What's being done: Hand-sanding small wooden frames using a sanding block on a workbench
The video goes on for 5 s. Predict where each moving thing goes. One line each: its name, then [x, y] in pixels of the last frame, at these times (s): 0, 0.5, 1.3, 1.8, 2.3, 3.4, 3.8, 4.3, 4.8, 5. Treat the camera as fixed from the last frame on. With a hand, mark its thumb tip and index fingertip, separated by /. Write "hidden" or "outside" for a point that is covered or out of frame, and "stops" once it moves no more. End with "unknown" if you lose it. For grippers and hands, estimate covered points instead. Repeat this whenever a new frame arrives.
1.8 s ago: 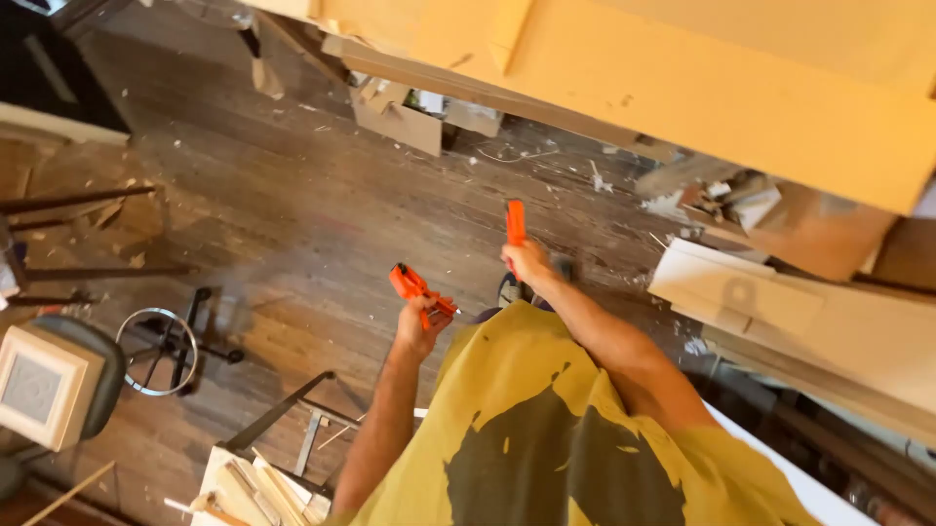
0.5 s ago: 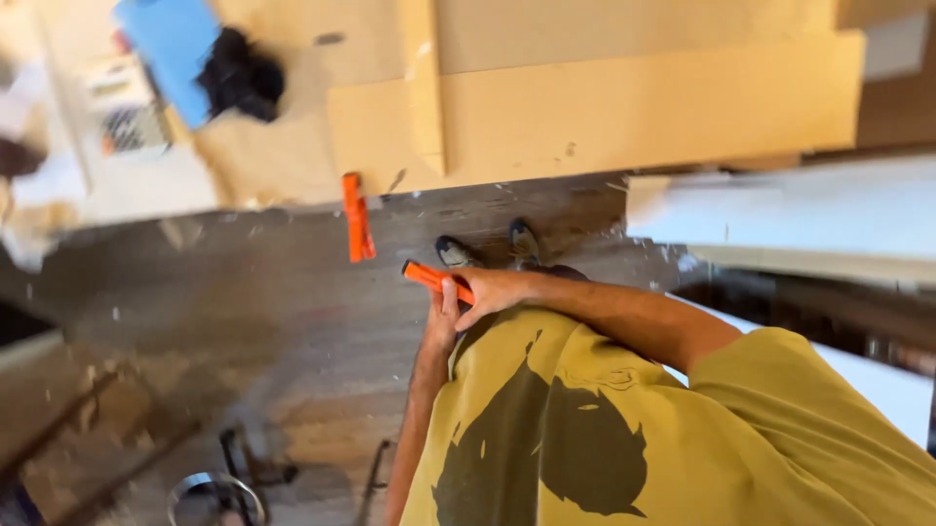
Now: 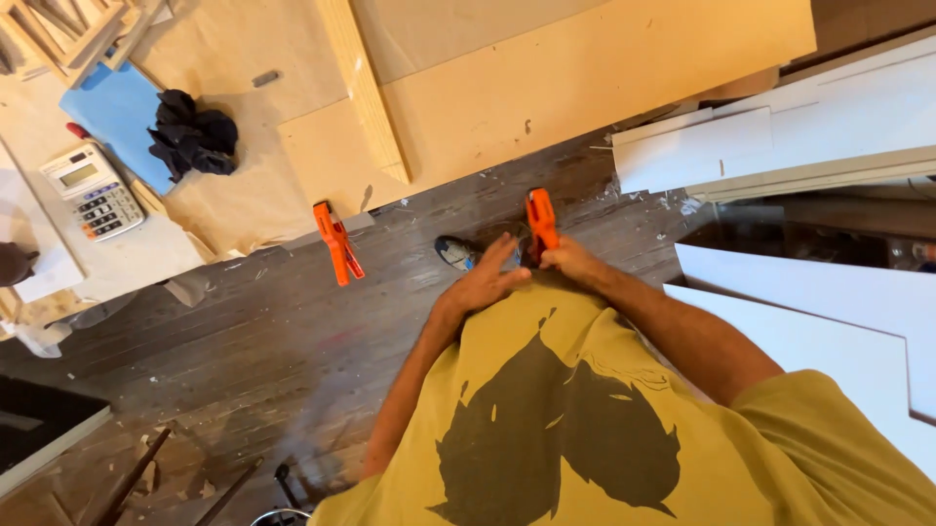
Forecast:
orange spring clamp: [543, 222] [526, 149] [536, 155] stops
small square wooden frame: hidden hidden hidden hidden hidden [96, 23] outside [488, 30] [481, 59] [533, 43]
pair of stacked small wooden frames: [66, 35] [66, 35] hidden hidden hidden [97, 23] outside [462, 30] [458, 58] [467, 49]
left hand: [531, 272]/[516, 239] [469, 267]/[441, 258] [528, 104]/[504, 36] [539, 115]/[514, 49] [530, 119]/[501, 87] [139, 84]/[87, 31] [112, 44]/[108, 27] [499, 101]/[500, 87] [497, 116]/[490, 102] [555, 97]/[553, 98]
right hand: [540, 265]/[536, 259] [521, 191]/[523, 172] [612, 46]/outside [620, 68]/[638, 4] [820, 3]/outside [604, 42]/[614, 57] [598, 43]/[607, 56] [599, 38]/[605, 49] [604, 42]/[603, 56] [625, 44]/[607, 40]

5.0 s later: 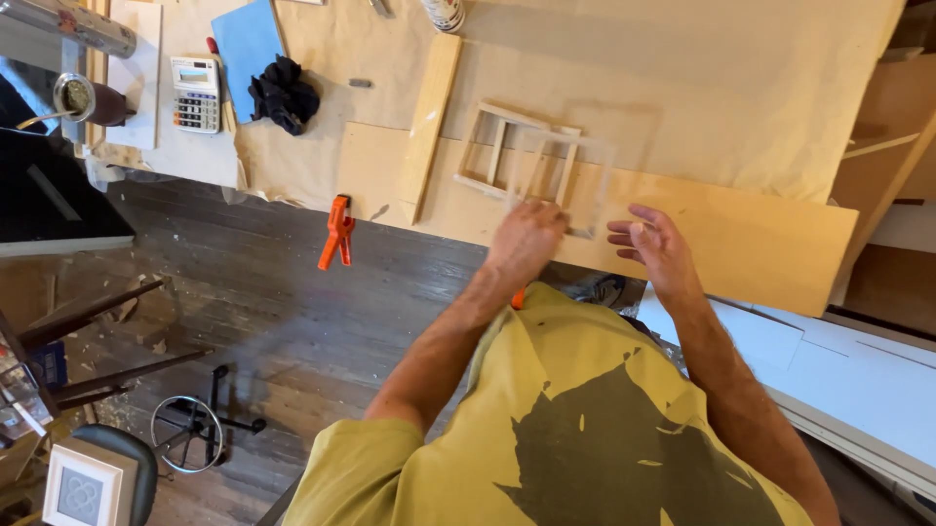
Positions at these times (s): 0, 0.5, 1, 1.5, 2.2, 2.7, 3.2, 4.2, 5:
small square wooden frame: [563, 181] [724, 246] [736, 237] [736, 237] [736, 237] [736, 237] [742, 241] [801, 266] [801, 260]
long wooden sanding block: hidden hidden hidden outside [767, 258] [813, 341] [861, 414] [830, 306] [875, 277]
left hand: [565, 229]/[564, 229] [598, 227]/[604, 210] outside outside [760, 298]/[753, 261] [807, 384]/[796, 343] [695, 273]/[721, 269] [755, 295]/[772, 294] [762, 306]/[780, 291]
right hand: [637, 224]/[632, 210] [751, 265]/[766, 257] [787, 388]/[771, 392] [734, 383]/[718, 395] [722, 314]/[767, 285] [795, 411]/[844, 370] [853, 440]/[871, 402] [826, 319]/[843, 292] [884, 265]/[890, 235]

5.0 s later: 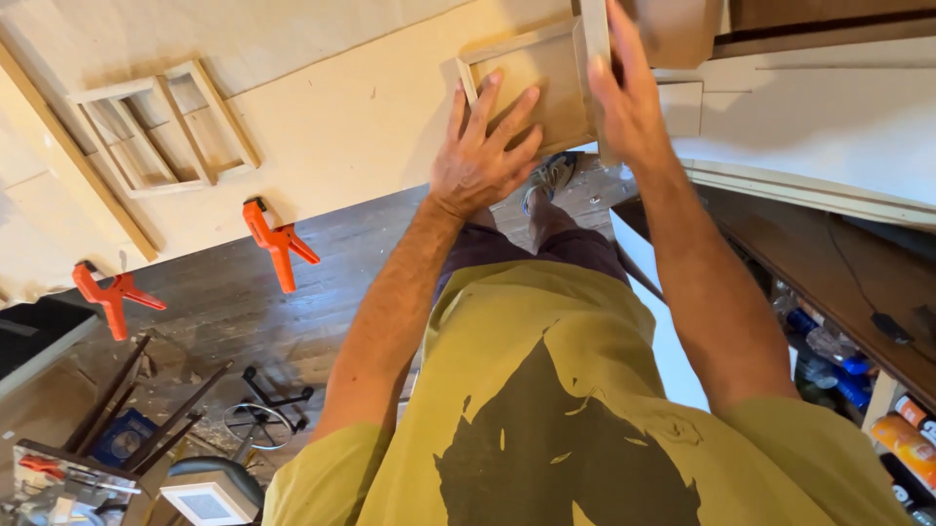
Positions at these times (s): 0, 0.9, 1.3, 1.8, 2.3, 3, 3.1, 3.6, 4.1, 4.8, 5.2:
small square wooden frame: [526, 91] [517, 94] [511, 89] [511, 103] [509, 101] [506, 93] [512, 101] [505, 91] [501, 92] [522, 96] [522, 94]
long wooden sanding block: [601, 76] [591, 84] [581, 67] [580, 109] [567, 90] [549, 62] [578, 55] [549, 58] [540, 47] [650, 104] [648, 94]
left hand: [537, 153]/[535, 133] [539, 153]/[528, 129] [539, 149]/[527, 127] [534, 149]/[528, 126] [536, 149]/[507, 146] [538, 150]/[514, 135] [536, 149]/[507, 146] [534, 149]/[515, 126] [534, 148]/[514, 121] [542, 152]/[512, 131] [540, 153]/[512, 128]
right hand: [595, 60]/outside [590, 95]/[603, 44] [570, 94]/[582, 60] [571, 134]/[581, 96] [537, 61]/[553, 71] [546, 86]/[550, 47] [553, 62]/[567, 37] [547, 85]/[552, 44] [536, 69]/[540, 44] [653, 53]/[669, 16] [635, 49]/[660, 24]

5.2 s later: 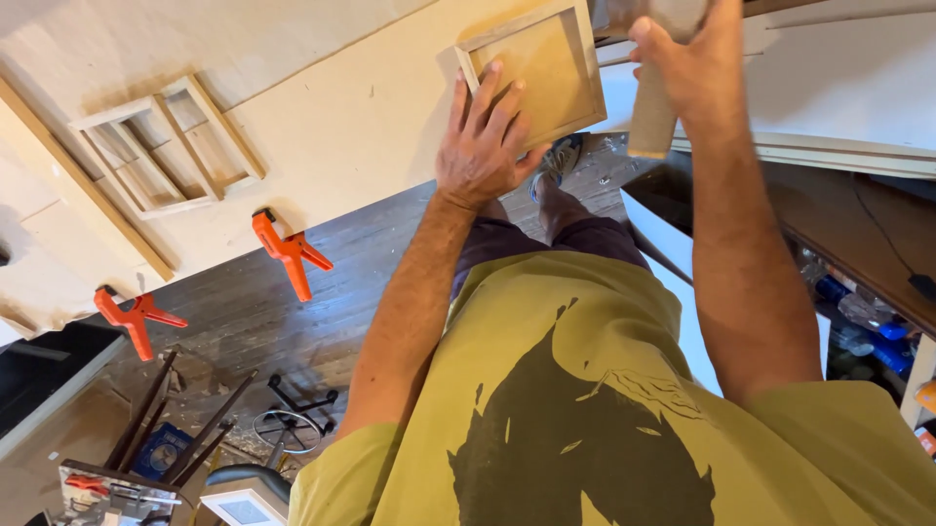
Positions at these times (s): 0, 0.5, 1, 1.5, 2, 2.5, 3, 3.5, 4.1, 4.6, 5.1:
small square wooden frame: [532, 80] [524, 80] [521, 81] [519, 73] [531, 85] [528, 84] [534, 74] [528, 80] [509, 84] [539, 78] [538, 80]
long wooden sanding block: [663, 70] [572, 28] [555, 47] [563, 27] [593, 34] [592, 63] [612, 92] [612, 109] [541, 47] [747, 131] [635, 199]
left hand: [553, 141]/[522, 118] [546, 138]/[519, 117] [549, 138]/[524, 113] [551, 135]/[529, 110] [553, 140]/[523, 117] [552, 137]/[522, 116] [555, 141]/[525, 113] [552, 140]/[522, 114] [546, 140]/[523, 112] [533, 99]/[540, 93] unknown
right hand: [646, 24]/outside [553, 47]/outside [552, 69]/[561, 23] [546, 39]/outside [574, 58]/[584, 11] [591, 9]/[609, 8] [620, 79]/[614, 50] [606, 100]/[617, 58] [538, 54]/[546, 26] [730, 118]/[764, 82] [648, 183]/[658, 157]

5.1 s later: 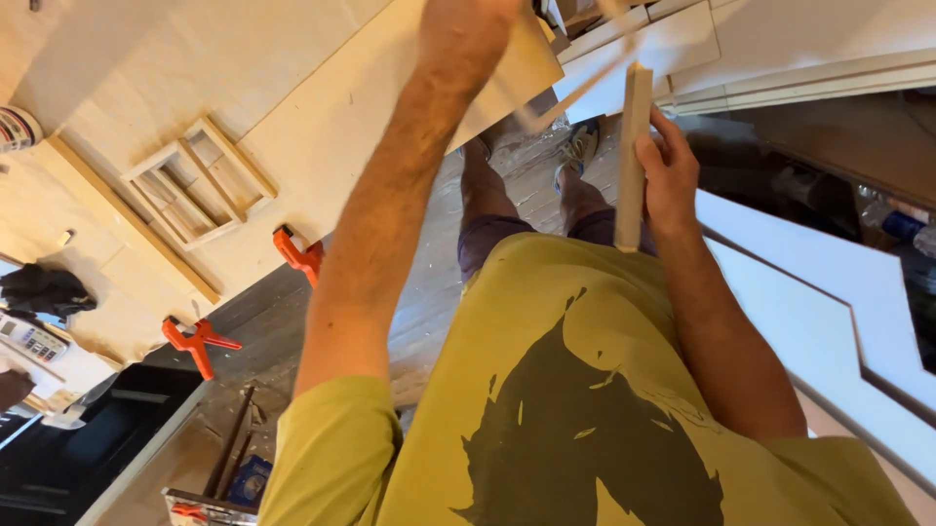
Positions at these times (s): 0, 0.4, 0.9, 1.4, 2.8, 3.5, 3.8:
small square wooden frame: [502, 54] [508, 58] [499, 61] [498, 57] [498, 58] [480, 65] [475, 61]
long wooden sanding block: [633, 158] [594, 89] [587, 78] [574, 45] hidden hidden hidden
right hand: [642, 138]/[650, 110] [607, 64]/[607, 40] [584, 54]/[582, 22] [564, 4]/[574, 8] unknown

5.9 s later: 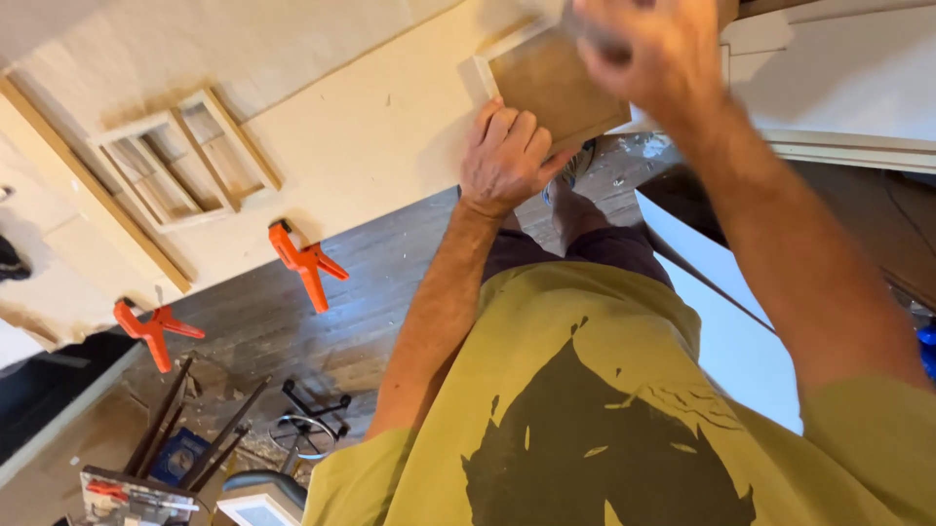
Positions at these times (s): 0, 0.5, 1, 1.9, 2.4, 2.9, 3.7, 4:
small square wooden frame: [554, 85] [544, 90] [548, 78] [535, 77] [543, 86] [532, 81] [549, 83] [549, 77]
long wooden sanding block: [607, 32] [528, 55] [540, 46] [563, 31] [600, 30] [587, 70] [525, 108] [539, 112]
left hand: [579, 142]/[533, 149] [578, 145]/[530, 147] [576, 143]/[529, 147] [573, 142]/[532, 146] [568, 153]/[521, 148] [507, 135]/[509, 144] [503, 147]/[513, 142] [509, 163]/[509, 145]
right hand: [583, 64]/[570, 37] [545, 59]/[525, 40] unknown

